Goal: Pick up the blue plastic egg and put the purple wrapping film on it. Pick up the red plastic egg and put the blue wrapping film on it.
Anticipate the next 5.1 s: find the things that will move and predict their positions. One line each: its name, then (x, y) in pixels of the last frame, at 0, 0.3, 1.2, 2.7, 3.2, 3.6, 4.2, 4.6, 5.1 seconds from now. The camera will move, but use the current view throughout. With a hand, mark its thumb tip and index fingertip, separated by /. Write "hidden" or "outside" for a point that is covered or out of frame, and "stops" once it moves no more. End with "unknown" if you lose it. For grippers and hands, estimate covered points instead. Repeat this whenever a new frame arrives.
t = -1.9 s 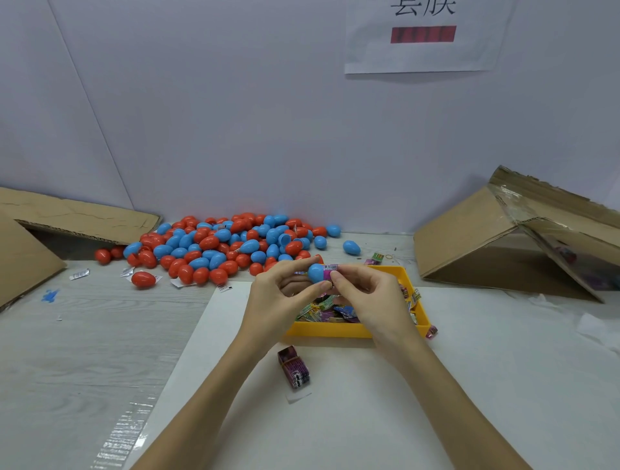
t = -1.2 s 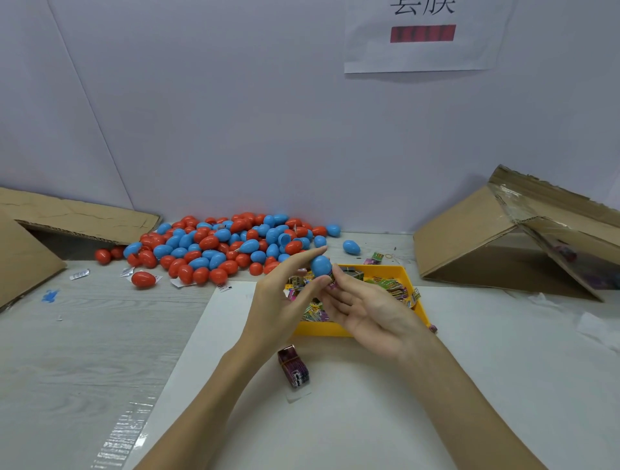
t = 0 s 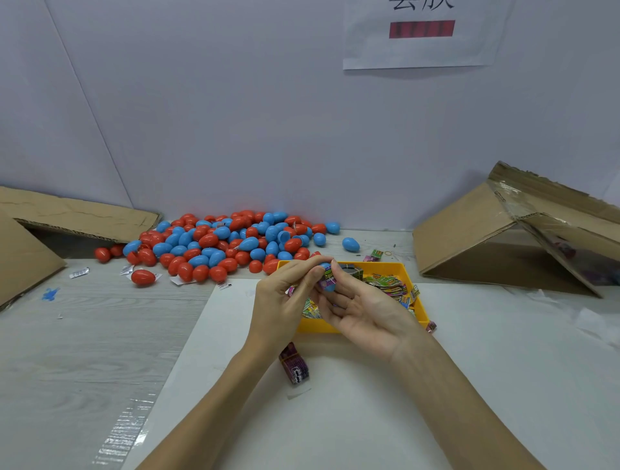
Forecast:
purple wrapping film: (326, 279) (329, 274) (335, 269) hidden hidden hidden hidden hidden hidden
red plastic egg: (270, 266) (270, 266) (270, 266) (270, 266) (266, 272) (265, 259) (317, 267) (307, 270) (294, 274)
left hand: (317, 271)/(325, 253) (322, 269)/(327, 249) (318, 286)/(324, 258) (261, 270)/(263, 260) (280, 282)/(276, 262) (276, 269)/(269, 249) (316, 283)/(322, 251) (318, 275)/(314, 256) (292, 275)/(311, 287)
right hand: (327, 263)/(311, 272) (328, 254)/(311, 264) (317, 272)/(326, 256) (358, 270)/(350, 271) (354, 271)/(348, 273) (348, 275)/(341, 275) (320, 278)/(326, 262) (334, 283)/(328, 281) (316, 300)/(326, 320)

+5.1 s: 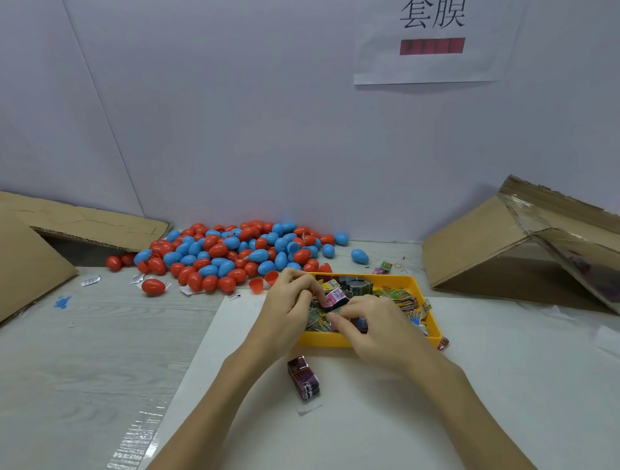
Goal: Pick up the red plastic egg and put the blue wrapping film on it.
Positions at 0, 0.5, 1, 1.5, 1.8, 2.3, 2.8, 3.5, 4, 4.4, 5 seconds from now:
red plastic egg: (308, 288) (307, 285) (309, 297) (318, 293) (324, 301) (314, 295) (314, 297) (314, 301) (313, 296) (334, 295) (334, 288)
blue wrapping film: (360, 325) (360, 325) (368, 318) (376, 311) (349, 299) (339, 291) (340, 287) (347, 283) (347, 294) (365, 292) (358, 284)
left hand: (303, 287)/(322, 300) (305, 290)/(326, 304) (320, 295)/(334, 298) (324, 300)/(343, 276) (355, 304)/(347, 297) (337, 288)/(333, 297) (334, 284)/(339, 300) (316, 267)/(335, 297) (332, 288)/(333, 289) (344, 304)/(333, 278) (338, 293)/(337, 276)
right hand: (327, 313)/(337, 334) (355, 307)/(353, 303) (359, 310)/(364, 304) (370, 289)/(369, 293) (352, 287)/(346, 285) (365, 273)/(350, 283) (341, 295)/(330, 274) (341, 292)/(334, 270) (351, 275)/(341, 274) (365, 276)/(362, 285) (350, 285)/(349, 274)

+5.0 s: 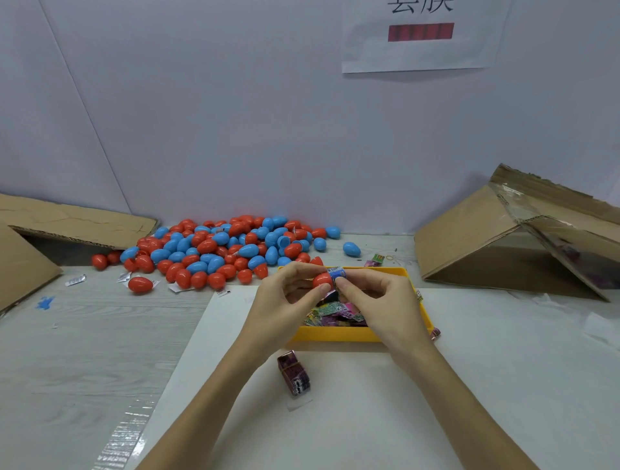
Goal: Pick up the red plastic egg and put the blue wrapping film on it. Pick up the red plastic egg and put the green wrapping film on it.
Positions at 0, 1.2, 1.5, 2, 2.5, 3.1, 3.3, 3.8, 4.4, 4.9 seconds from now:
red plastic egg: (323, 281) (322, 270) (328, 270) (328, 276) (325, 280) (328, 277) (330, 276) (529, 199) hidden hidden
blue wrapping film: (336, 275) (335, 277) (337, 284) (332, 284) (334, 289) (336, 275) (336, 276) (526, 196) hidden hidden
left hand: (327, 287)/(326, 269) (326, 283)/(323, 247) (329, 282)/(325, 250) (323, 279)/(329, 260) (331, 285)/(335, 260) (325, 293)/(324, 263) (325, 297)/(324, 266) (309, 281)/(307, 273) (250, 291)/(252, 280) (222, 289)/(225, 270)
right hand: (339, 278)/(338, 267) (334, 276)/(325, 272) (336, 274)/(321, 275) (331, 274)/(313, 283) (335, 272)/(314, 280) (318, 278)/(327, 264) (319, 278)/(325, 266) (492, 189)/(473, 190) (350, 284)/(342, 276) (353, 284)/(343, 279)

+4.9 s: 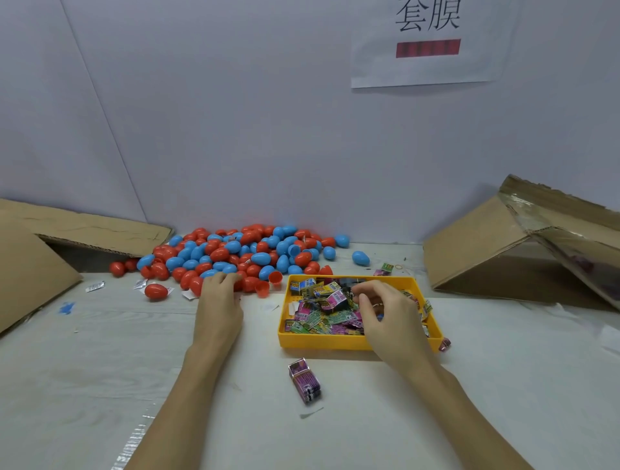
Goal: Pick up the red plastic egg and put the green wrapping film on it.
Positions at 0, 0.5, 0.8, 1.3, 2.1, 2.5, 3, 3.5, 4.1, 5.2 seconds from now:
red plastic egg: (221, 279) (227, 272) (314, 278) (340, 288) (303, 280) (310, 282) (310, 289) (313, 294) (326, 295) (337, 294)
green wrapping film: hidden hidden hidden hidden hidden (348, 298) (344, 284) (342, 291) (354, 290) (355, 296)
left hand: (235, 296)/(237, 278) (241, 279)/(238, 268) (305, 274)/(310, 264) (340, 302)/(338, 274) (302, 274)/(306, 264) (311, 275)/(317, 268) (330, 278)/(331, 275) (338, 286)/(334, 279) (347, 295)/(346, 277) (328, 277)/(341, 277)
right hand: (362, 293)/(353, 288) (363, 293)/(354, 288) (346, 297)/(349, 263) (346, 289)/(341, 275) (342, 314)/(338, 322) (354, 302)/(346, 296) (352, 295)/(352, 268) (339, 298)/(338, 292) (362, 284)/(363, 284) (362, 278)/(353, 290)

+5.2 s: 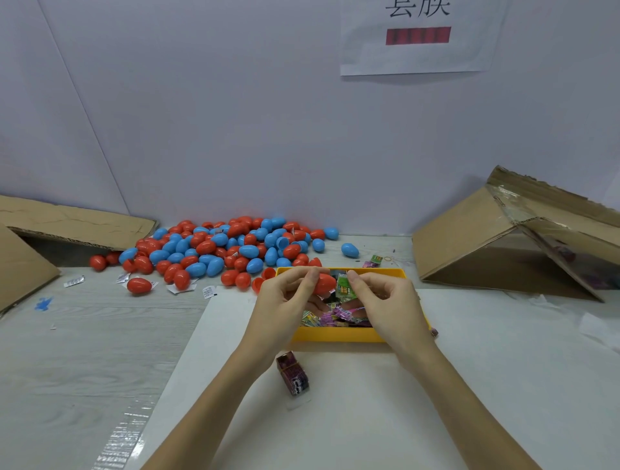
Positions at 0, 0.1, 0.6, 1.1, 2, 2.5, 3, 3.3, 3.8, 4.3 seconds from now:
red plastic egg: (324, 285) (324, 286) (322, 287) (322, 283) (322, 280) (325, 276) (324, 278) (324, 278) (325, 278) (328, 273)
left hand: (316, 269)/(330, 269) (318, 270)/(330, 268) (316, 271)/(326, 269) (324, 288)/(329, 264) (325, 282)/(328, 271) (325, 280)/(333, 264) (325, 279)/(331, 266) (325, 281)/(331, 264) (332, 285)/(331, 266) (330, 280)/(337, 254)
right hand: (351, 270)/(341, 282) (349, 270)/(337, 284) (346, 275)/(331, 286) (337, 279)/(333, 279) (336, 282)/(333, 268) (341, 276)/(336, 266) (342, 277)/(338, 264) (342, 276)/(338, 263) (335, 276)/(331, 269) (334, 273)/(316, 277)

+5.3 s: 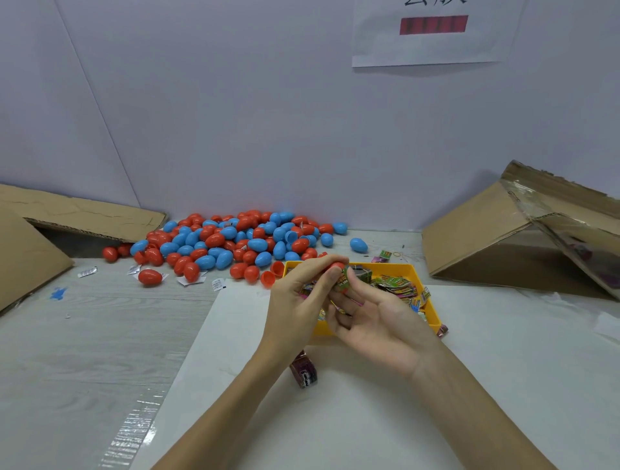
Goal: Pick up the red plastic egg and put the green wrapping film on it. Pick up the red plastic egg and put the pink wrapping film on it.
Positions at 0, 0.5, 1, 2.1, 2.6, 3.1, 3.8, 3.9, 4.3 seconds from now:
red plastic egg: (338, 271) (341, 276) (343, 279) (341, 282) (340, 280) (575, 205) hidden hidden hidden
green wrapping film: (342, 278) (342, 282) (345, 282) (348, 281) (347, 279) (577, 208) hidden hidden hidden
red plastic egg: (252, 274) (252, 274) (252, 274) (252, 274) (252, 274) (253, 270) (255, 265) (262, 255) (331, 270)
left hand: (334, 268)/(342, 256) (332, 270)/(341, 257) (332, 271)/(347, 262) (336, 294)/(345, 266) (341, 296)/(345, 264) (276, 256)/(279, 251) (258, 271)/(257, 259) (270, 259)/(267, 244) (325, 270)/(331, 254)
right hand: (341, 269)/(326, 271) (341, 270)/(318, 272) (343, 274)/(320, 277) (331, 284)/(342, 265) (334, 283)/(339, 268) (481, 197)/(459, 201) (362, 279)/(352, 278) (360, 279)/(352, 272) (326, 285)/(339, 252)

